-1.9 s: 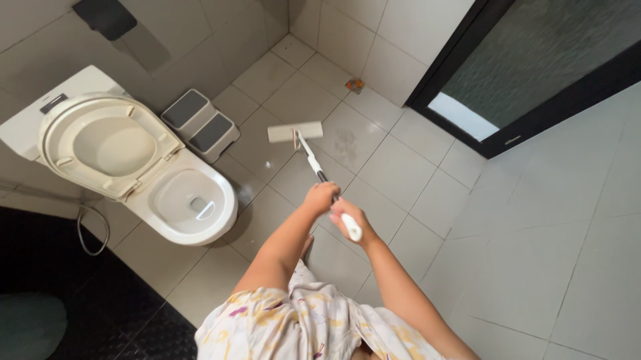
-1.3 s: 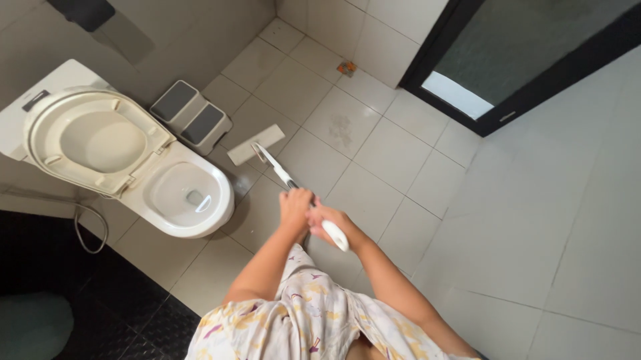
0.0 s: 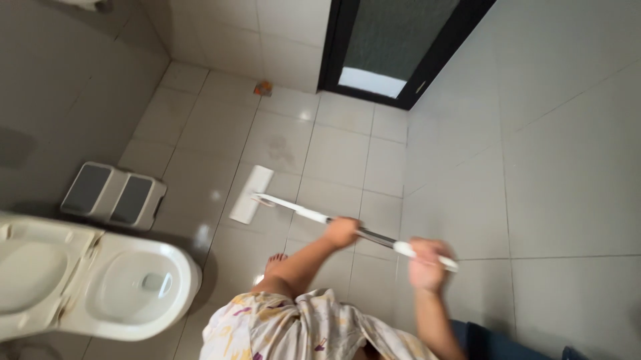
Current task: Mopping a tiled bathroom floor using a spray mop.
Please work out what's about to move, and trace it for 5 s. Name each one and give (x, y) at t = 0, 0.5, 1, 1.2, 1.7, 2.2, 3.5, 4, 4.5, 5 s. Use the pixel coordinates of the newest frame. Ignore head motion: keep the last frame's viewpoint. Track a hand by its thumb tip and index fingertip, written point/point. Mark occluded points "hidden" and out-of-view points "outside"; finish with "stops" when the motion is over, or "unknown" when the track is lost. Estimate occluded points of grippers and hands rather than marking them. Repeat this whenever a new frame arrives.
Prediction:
white flat mop with metal pole: (314, 215) (275, 158) (369, 182) (377, 219) (369, 263) (327, 342) (241, 256) outside (232, 355) outside
left hand: (361, 237)/(360, 231) (305, 186)/(305, 177) (371, 226)/(374, 222) (383, 269)/(387, 262) (366, 299)/(367, 292) outside (271, 295)/(270, 288) outside outside outside
right hand: (438, 258)/(432, 260) (332, 196)/(330, 198) (389, 248)/(377, 253) (409, 298)/(395, 298) outside/(368, 353) outside (253, 353)/(250, 357) outside outside outside

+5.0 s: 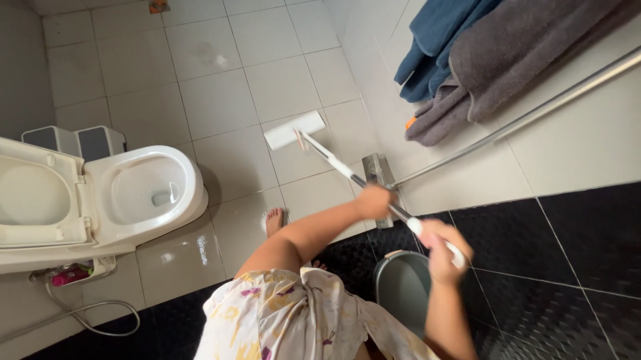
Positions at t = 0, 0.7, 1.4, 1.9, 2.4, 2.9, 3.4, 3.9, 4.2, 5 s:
white flat mop with metal pole: (343, 168) (314, 128) (370, 173) (326, 194) (301, 206) (251, 244) (219, 194) (196, 77) (214, 49) (308, 128)
left hand: (389, 213)/(386, 207) (334, 171)/(335, 163) (403, 228)/(394, 219) (366, 230)/(370, 227) (345, 236)/(339, 227) (326, 245)/(316, 244) (274, 196)/(266, 202) (242, 104)/(235, 107) (259, 91)/(260, 89) (343, 179)/(339, 171)
right hand: (431, 232)/(426, 228) (338, 197)/(339, 190) (424, 253)/(425, 252) (395, 277)/(391, 275) (364, 275)/(361, 275) (349, 309)/(355, 301) (283, 262)/(294, 260) (233, 119)/(240, 121) (248, 83)/(254, 87) (373, 173)/(373, 181)

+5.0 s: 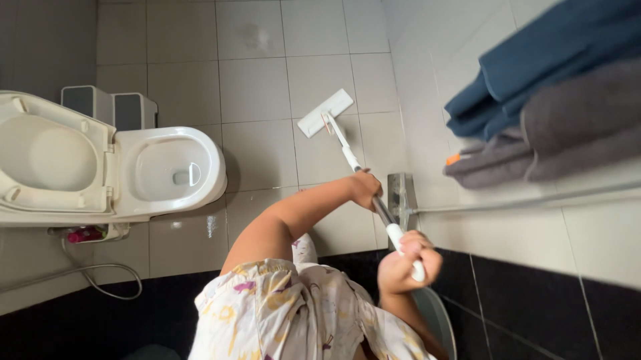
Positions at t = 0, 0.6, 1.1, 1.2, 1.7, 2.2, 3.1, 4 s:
white flat mop with metal pole: (351, 158) (348, 255) (306, 137) (290, 112) (331, 93) (380, 197) (238, 342) (272, 186)
left hand: (374, 212)/(370, 202) (394, 279)/(394, 274) (347, 168)/(346, 163) (324, 147)/(323, 144) (350, 145)/(346, 140) (426, 249)/(415, 240) (324, 329)/(318, 324) (332, 206)/(332, 202)
right hand: (416, 236)/(414, 243) outside (377, 203)/(384, 201) (343, 181)/(343, 176) (355, 162)/(355, 162) (536, 315)/(528, 319) outside (371, 332)/(369, 310)

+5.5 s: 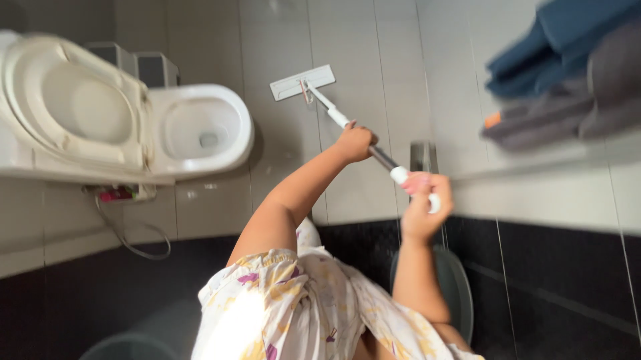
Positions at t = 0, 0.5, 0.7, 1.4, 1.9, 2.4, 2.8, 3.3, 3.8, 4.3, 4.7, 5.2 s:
white flat mop with metal pole: (339, 118) (394, 268) (386, 318) (286, 236) (332, 233) (384, 352) outside (299, 317) (247, 314) (191, 313) (163, 324) (160, 336)
left hand: (370, 151)/(370, 146) (439, 303)/(436, 295) outside/(437, 351) (342, 241)/(331, 237) (376, 251)/(363, 245) outside outside (372, 311)/(368, 304) (322, 293)/(320, 293) (274, 273)/(268, 272) (242, 266)/(236, 273) (237, 277)/(230, 287)
right hand: (424, 176)/(418, 183) outside outside (359, 353)/(360, 351) (397, 359)/outside outside outside outside outside outside outside outside

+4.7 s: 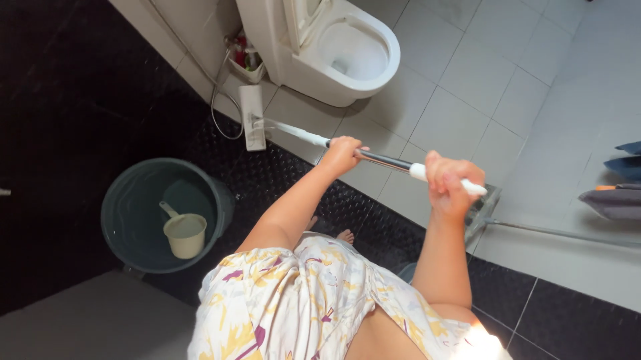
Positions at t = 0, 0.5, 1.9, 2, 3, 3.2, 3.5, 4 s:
white flat mop with metal pole: (316, 140) (307, 147) (320, 175) (314, 170) (370, 186) (409, 209) (440, 250) (431, 215)
left hand: (367, 152)/(355, 156) (352, 160)/(339, 165) (354, 198)/(355, 194) (346, 196)/(347, 192) (397, 223)/(396, 220) (430, 254)/(430, 250) (443, 306)/(446, 301) (429, 261)/(424, 258)
right hand: (449, 175)/(448, 187) (409, 202)/(411, 215) (439, 248)/(432, 257) (427, 247)/(421, 254) (508, 301)/(503, 305) (557, 351)/outside outside outside

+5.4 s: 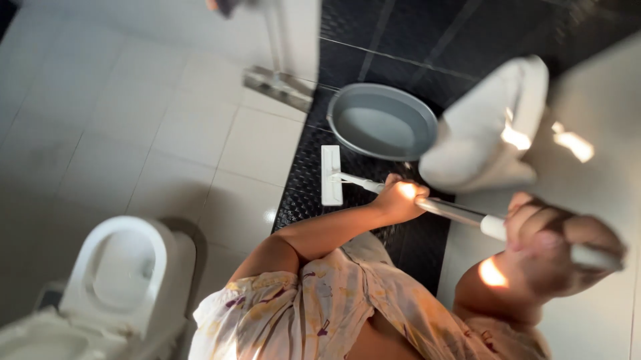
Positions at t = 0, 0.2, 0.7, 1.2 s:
white flat mop with metal pole: (374, 186) (415, 215) (528, 267) (534, 256)
left hand: (428, 207)/(415, 208) (469, 244)/(456, 236) (502, 267)/(516, 250) (465, 221)/(471, 213)
right hand: (555, 229)/(563, 240) outside outside outside

